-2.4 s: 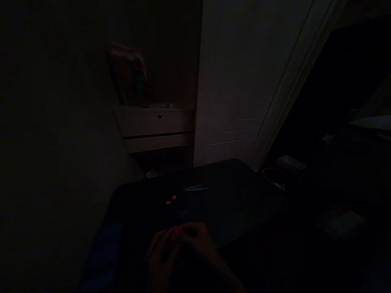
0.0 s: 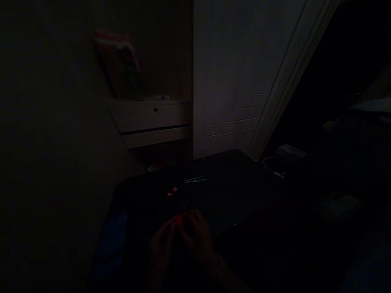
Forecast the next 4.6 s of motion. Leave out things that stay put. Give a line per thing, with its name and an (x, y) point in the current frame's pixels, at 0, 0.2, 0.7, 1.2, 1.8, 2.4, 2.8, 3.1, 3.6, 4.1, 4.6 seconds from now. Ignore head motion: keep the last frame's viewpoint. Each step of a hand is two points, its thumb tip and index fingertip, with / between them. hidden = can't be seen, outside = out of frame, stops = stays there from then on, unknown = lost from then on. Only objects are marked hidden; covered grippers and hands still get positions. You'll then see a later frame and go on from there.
small red clay lump: (180, 221) (180, 221) (183, 229) (183, 226) (174, 230) (179, 231) (180, 227) (181, 226) (175, 225) stops
left hand: (176, 223)/(177, 219) (179, 225)/(178, 220) (182, 228)/(181, 226) (181, 226)/(182, 224) (175, 229)/(173, 224) (178, 226)/(179, 225) (175, 225)/(180, 223) (183, 229)/(182, 220) (179, 228)/(177, 221) (177, 226)/(177, 221) (176, 226)/(178, 223)
right hand: (179, 225)/(178, 219) (180, 228)/(180, 220) (179, 233)/(181, 229) (182, 228)/(179, 226) (175, 239)/(174, 228) (173, 240)/(175, 226) (175, 232)/(175, 227) (178, 231)/(177, 228) (180, 234)/(171, 222) (179, 230)/(172, 221) (177, 228)/(176, 224)

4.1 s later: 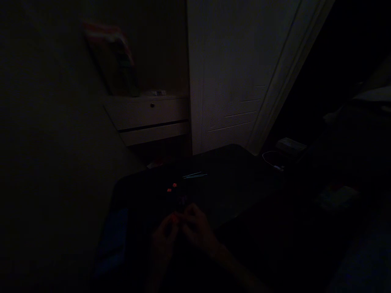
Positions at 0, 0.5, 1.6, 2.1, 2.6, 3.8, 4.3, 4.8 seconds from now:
left hand: (177, 220)/(177, 215) (176, 220)/(178, 217) (178, 219)/(178, 215) (172, 221)/(174, 221) (174, 222)/(173, 223) (183, 224)/(181, 215) (178, 221)/(179, 220) (171, 223)/(175, 224)
right hand: (179, 224)/(171, 215) (177, 222)/(176, 218) (180, 228)/(177, 223) (175, 230)/(169, 217) (176, 234)/(172, 221) (180, 215)/(181, 218) (179, 218)/(177, 218) (173, 235)/(167, 218)

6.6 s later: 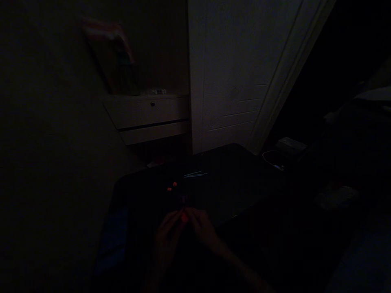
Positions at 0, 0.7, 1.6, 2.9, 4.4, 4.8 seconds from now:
small red clay lump: (185, 217) (177, 218) (177, 223) (176, 220) (181, 221) (183, 220)
left hand: (183, 221)/(184, 213) (178, 218)/(176, 219) (176, 217)/(178, 227) (178, 219)/(179, 215) (176, 220)/(181, 219) (183, 223)/(181, 215)
right hand: (185, 209)/(183, 223) (182, 213)/(179, 217) (178, 228)/(173, 220) (178, 226)/(179, 220) stops

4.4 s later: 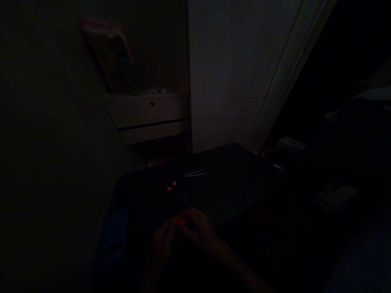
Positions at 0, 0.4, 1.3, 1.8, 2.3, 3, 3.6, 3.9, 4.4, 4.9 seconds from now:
left hand: (176, 219)/(181, 219) (182, 222)/(181, 215) (177, 217)/(181, 223) (184, 222)/(184, 226) (182, 222)/(184, 231) (178, 223)/(179, 223) (177, 218)/(180, 219) (180, 219)/(182, 220) (181, 218)/(184, 221) (181, 218)/(183, 215)
right hand: (178, 225)/(178, 222) (179, 225)/(180, 222) (176, 229)/(172, 215) (178, 232)/(175, 216) (179, 235)/(174, 218) (178, 228)/(175, 223) (177, 229)/(171, 214) (188, 219)/(179, 207) (206, 176)/(202, 174) (209, 171)/(206, 173)

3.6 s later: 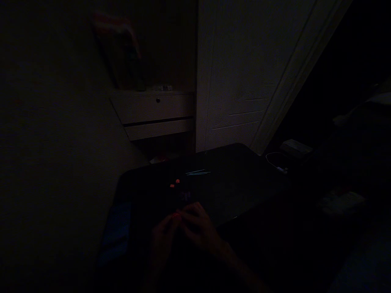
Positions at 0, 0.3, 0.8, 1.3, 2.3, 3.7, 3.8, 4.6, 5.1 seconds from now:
small red clay lump: (178, 216) (178, 217) (180, 217) (182, 216) (183, 219) (186, 221) (184, 218) stops
thin light blue sculpting tool: (199, 173) (199, 173) (199, 173) (202, 170) (204, 210) (207, 211) stops
left hand: (180, 216)/(183, 217) (183, 217)/(184, 218) (184, 216)/(186, 219) (184, 216)/(186, 213) (186, 219)/(185, 209) (187, 222)/(188, 220) (186, 221)/(186, 218) (185, 220)/(185, 219) (182, 218)/(183, 215)
right hand: (180, 226)/(174, 211) (190, 217)/(182, 204) (209, 175)/(205, 173) (212, 170)/(210, 173) (208, 212)/(203, 206) (187, 219)/(184, 221) (187, 218)/(183, 218) (186, 221)/(183, 221) (184, 223)/(181, 212)

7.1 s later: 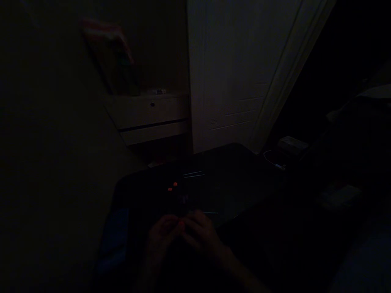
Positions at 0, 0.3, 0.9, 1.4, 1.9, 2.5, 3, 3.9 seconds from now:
thin light blue sculpting tool: (205, 212) (205, 212) (205, 212) (205, 212) (205, 212) (205, 212) (205, 212) (195, 212)
left hand: (183, 225)/(178, 221) (185, 225)/(182, 220) (185, 226)/(186, 228) (189, 230)/(189, 235) (188, 229)/(188, 232) (185, 225)/(183, 221) (185, 225)/(186, 225) (183, 223)/(181, 216)
right hand: (181, 233)/(178, 223) (184, 230)/(180, 227) (180, 234)/(176, 216) (181, 237)/(175, 221) (180, 235)/(175, 220) (177, 244)/(176, 213) (180, 234)/(176, 219) (198, 214)/(195, 216)

